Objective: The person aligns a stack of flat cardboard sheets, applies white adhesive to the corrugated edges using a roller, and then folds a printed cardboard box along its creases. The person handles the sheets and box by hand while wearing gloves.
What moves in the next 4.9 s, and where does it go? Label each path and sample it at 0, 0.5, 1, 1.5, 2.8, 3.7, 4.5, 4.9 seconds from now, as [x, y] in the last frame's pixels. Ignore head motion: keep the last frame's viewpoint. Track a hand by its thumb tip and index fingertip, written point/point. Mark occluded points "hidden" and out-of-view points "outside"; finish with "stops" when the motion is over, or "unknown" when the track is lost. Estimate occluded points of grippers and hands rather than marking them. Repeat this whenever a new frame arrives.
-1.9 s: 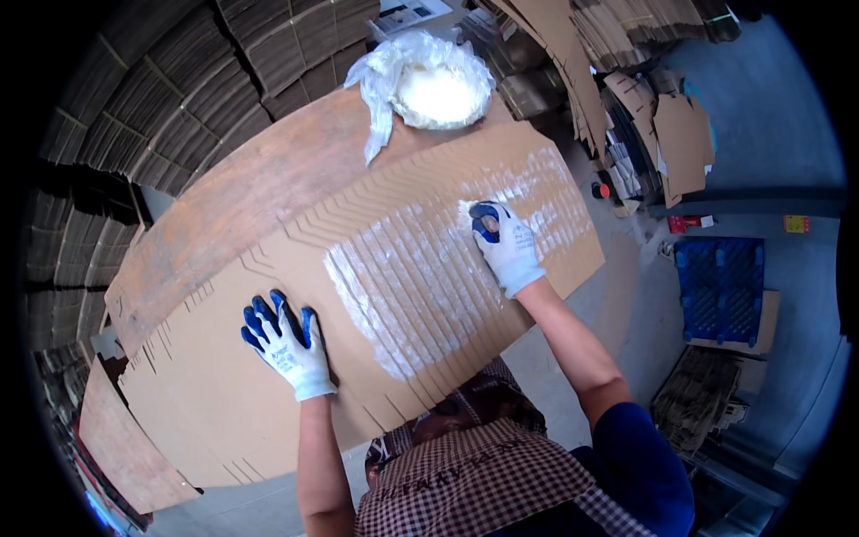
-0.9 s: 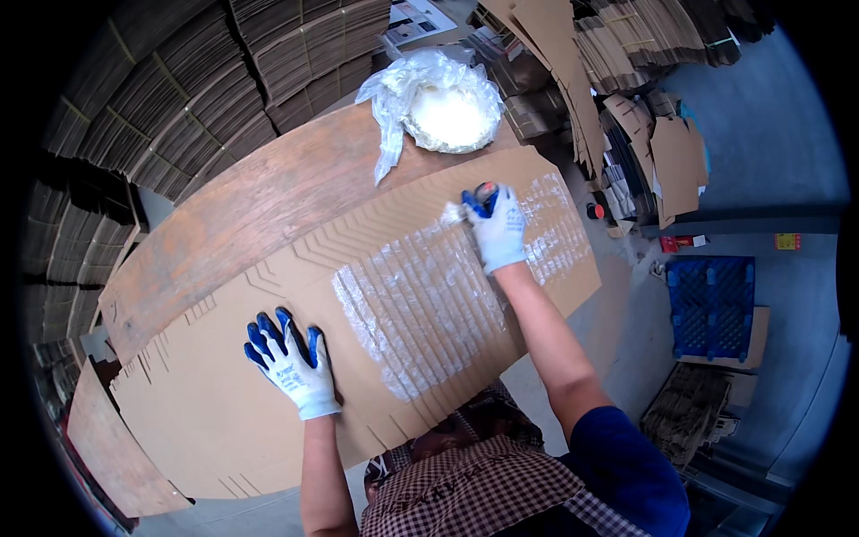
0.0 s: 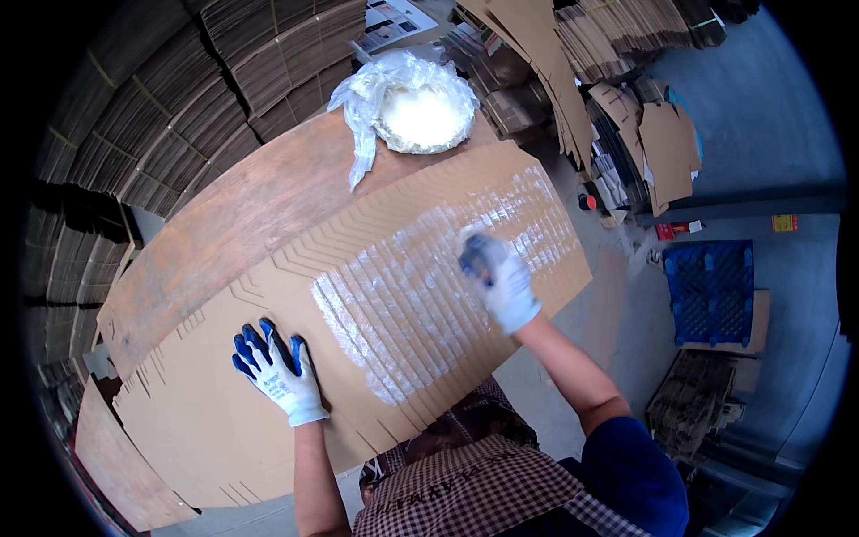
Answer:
glue brush with red-tipped handle: [472, 251] [486, 285] [519, 276] [501, 313] [512, 307] [542, 298] [485, 302] [480, 279]
left hand: [291, 342]/[262, 321] [291, 341]/[264, 320] [288, 340]/[261, 319] [287, 341]/[259, 319] [284, 341]/[258, 320] [517, 378]/[519, 353] stops
right hand: [468, 269]/[472, 246] [490, 295]/[489, 270] [512, 300]/[507, 278] [513, 340]/[502, 325] [523, 346]/[512, 327] [528, 317]/[536, 293] [498, 341]/[486, 318] [497, 298]/[485, 273]

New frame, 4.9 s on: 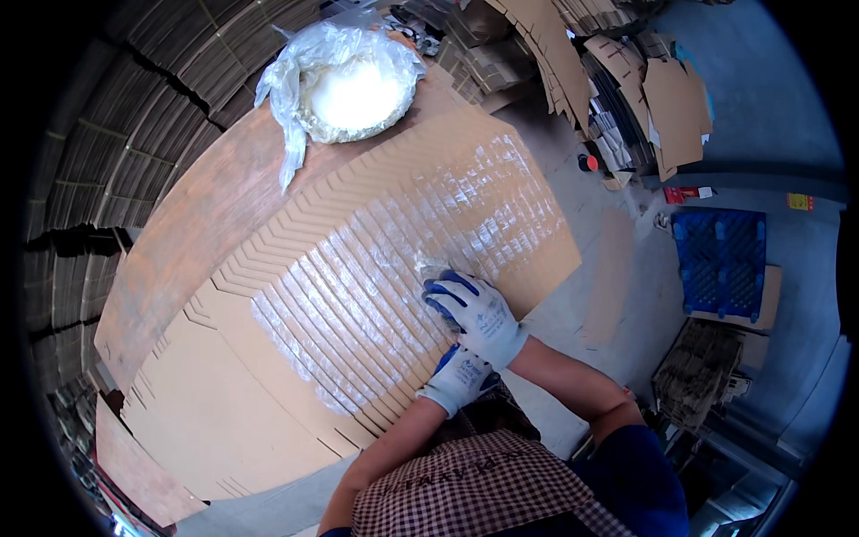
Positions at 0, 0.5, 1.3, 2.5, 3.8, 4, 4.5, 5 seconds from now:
glue brush with red-tipped handle: [436, 278] [481, 216] [446, 176] [495, 241] [529, 260] [504, 297] [508, 284] [530, 268]
left hand: [494, 382]/[493, 350] [499, 383]/[505, 344] [501, 382]/[504, 345] [497, 381]/[503, 342] [494, 378]/[497, 343] [492, 379]/[494, 346] [488, 382]/[492, 347] [541, 345]/[539, 313]
right hand: [457, 299]/[441, 272] [486, 250]/[480, 223] [430, 185]/[452, 169] [486, 237]/[507, 218] [538, 303]/[526, 282] [527, 328]/[513, 310] [526, 332]/[513, 310] [548, 313]/[534, 292]

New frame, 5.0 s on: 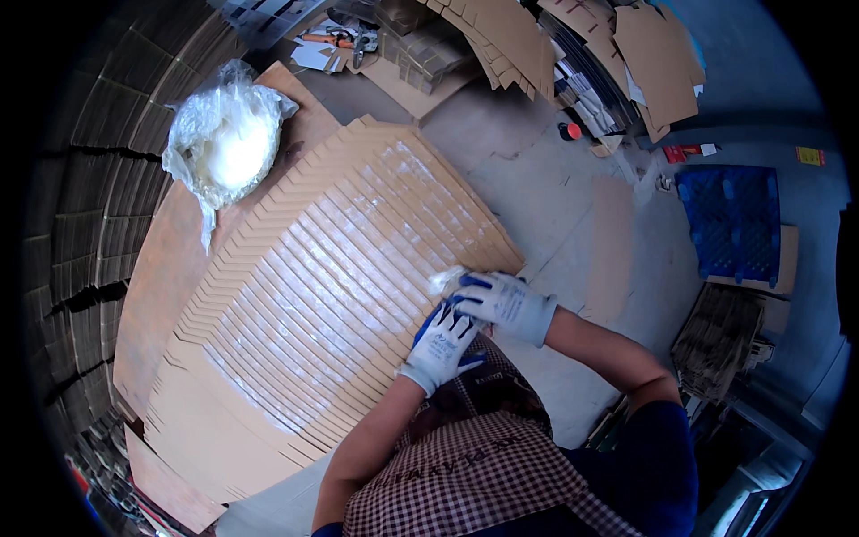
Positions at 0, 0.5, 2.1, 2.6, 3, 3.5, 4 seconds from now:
glue brush with red-tipped handle: [454, 283] [469, 271] [406, 207] [416, 177] [387, 152] [385, 154] [421, 126]
left hand: [482, 362]/[479, 326] [480, 358]/[478, 322] [536, 282]/[537, 255] [549, 275]/[549, 254] [544, 277]/[546, 258] [541, 272]/[544, 254] [543, 269]/[544, 247]
right hand: [479, 331]/[458, 310] [485, 325]/[467, 301] [410, 218]/[411, 191] [402, 191]/[414, 166] [372, 160]/[393, 142] [375, 154]/[398, 138] [409, 134]/[430, 114]

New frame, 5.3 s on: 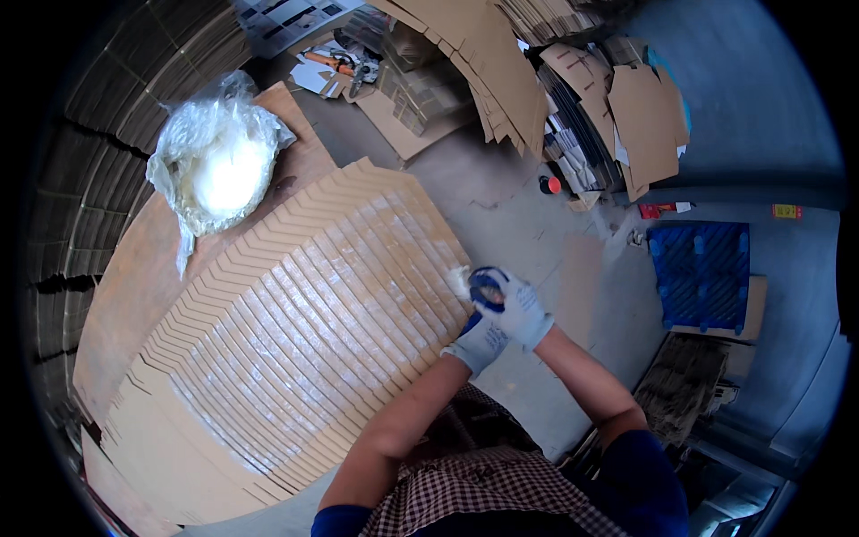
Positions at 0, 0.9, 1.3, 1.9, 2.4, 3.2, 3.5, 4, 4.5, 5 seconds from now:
glue brush with red-tipped handle: [476, 287] [489, 299] [441, 279] [408, 256] [385, 244] [193, 247] hidden hidden hidden hidden
left hand: [501, 306]/[509, 286] [495, 313]/[508, 299] [513, 328]/[519, 312] [513, 329]/[519, 316] [527, 329]/[532, 319] [399, 480]/[388, 455] [332, 509]/[332, 498] outside outside/[298, 535] outside/[240, 534]
right hand: [481, 299]/[484, 272] [490, 312]/[491, 288] [445, 294]/[443, 269] [411, 266]/[409, 242] [387, 269]/[376, 245] [193, 246]/[187, 237] [211, 428]/[189, 408] [216, 525]/[185, 506] [189, 498]/[159, 480] [183, 494]/[157, 476]

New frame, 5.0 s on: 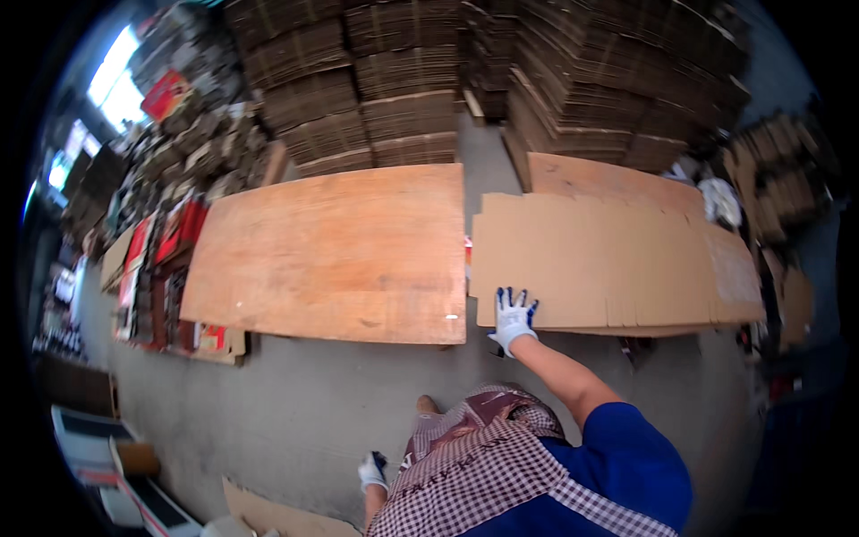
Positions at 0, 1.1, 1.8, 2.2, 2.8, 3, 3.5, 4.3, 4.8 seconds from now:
red printed cardboard box blank: [591, 264] [405, 267] [383, 305] [379, 322] [368, 325] [365, 325] [367, 328] [366, 324] [371, 330]
left hand: [367, 449]/[376, 450] [330, 306]/[346, 299] [336, 297]/[330, 271] [371, 307]/[369, 288] [393, 291]/[392, 283] [395, 288]/[394, 278] [395, 286]/[396, 274] [391, 267]/[391, 252] [406, 247]/[409, 231]
right hand: [488, 335]/[501, 291] [432, 329]/[431, 319] [476, 343]/[493, 338] [493, 373]/[489, 379] [429, 295]/[434, 288] [420, 269]/[424, 253] [413, 269]/[416, 258] stops

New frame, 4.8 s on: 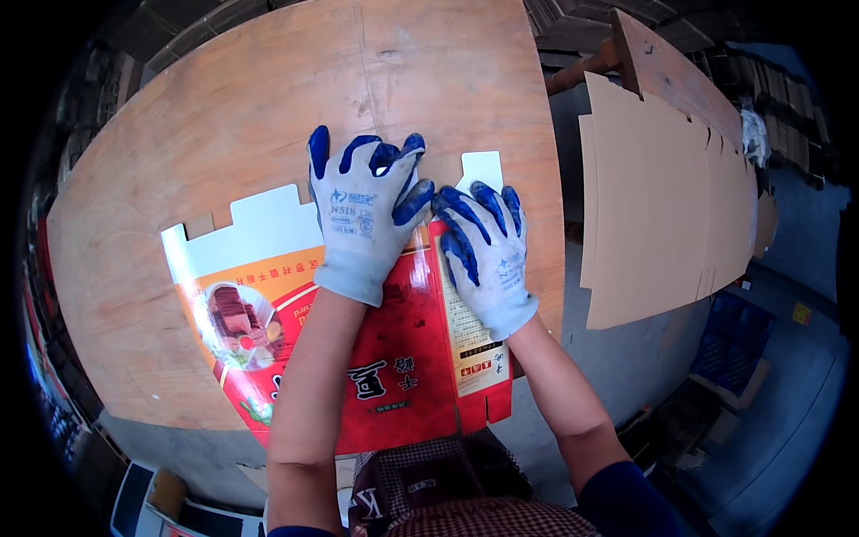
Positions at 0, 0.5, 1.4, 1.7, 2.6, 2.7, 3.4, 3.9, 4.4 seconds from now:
red printed cardboard box blank: [674, 208] [674, 208] [674, 208] [674, 208] [674, 208] [674, 208] [674, 208] [676, 200] [708, 258]
left hand: [418, 188]/[418, 148] [409, 175]/[412, 152] [413, 166]/[408, 156] [405, 164]/[405, 156] [424, 296]/[432, 264] [428, 293]/[435, 256] [447, 283]/[442, 232] [448, 352]/[445, 293] [459, 349]/[454, 291]
right hand: [449, 238]/[443, 204] [450, 240]/[437, 199] [450, 235]/[441, 189] [446, 235]/[438, 189] [438, 231]/[445, 179] [441, 229]/[453, 179] [452, 387]/[464, 356] [564, 259]/[599, 225] [752, 473]/[768, 439]

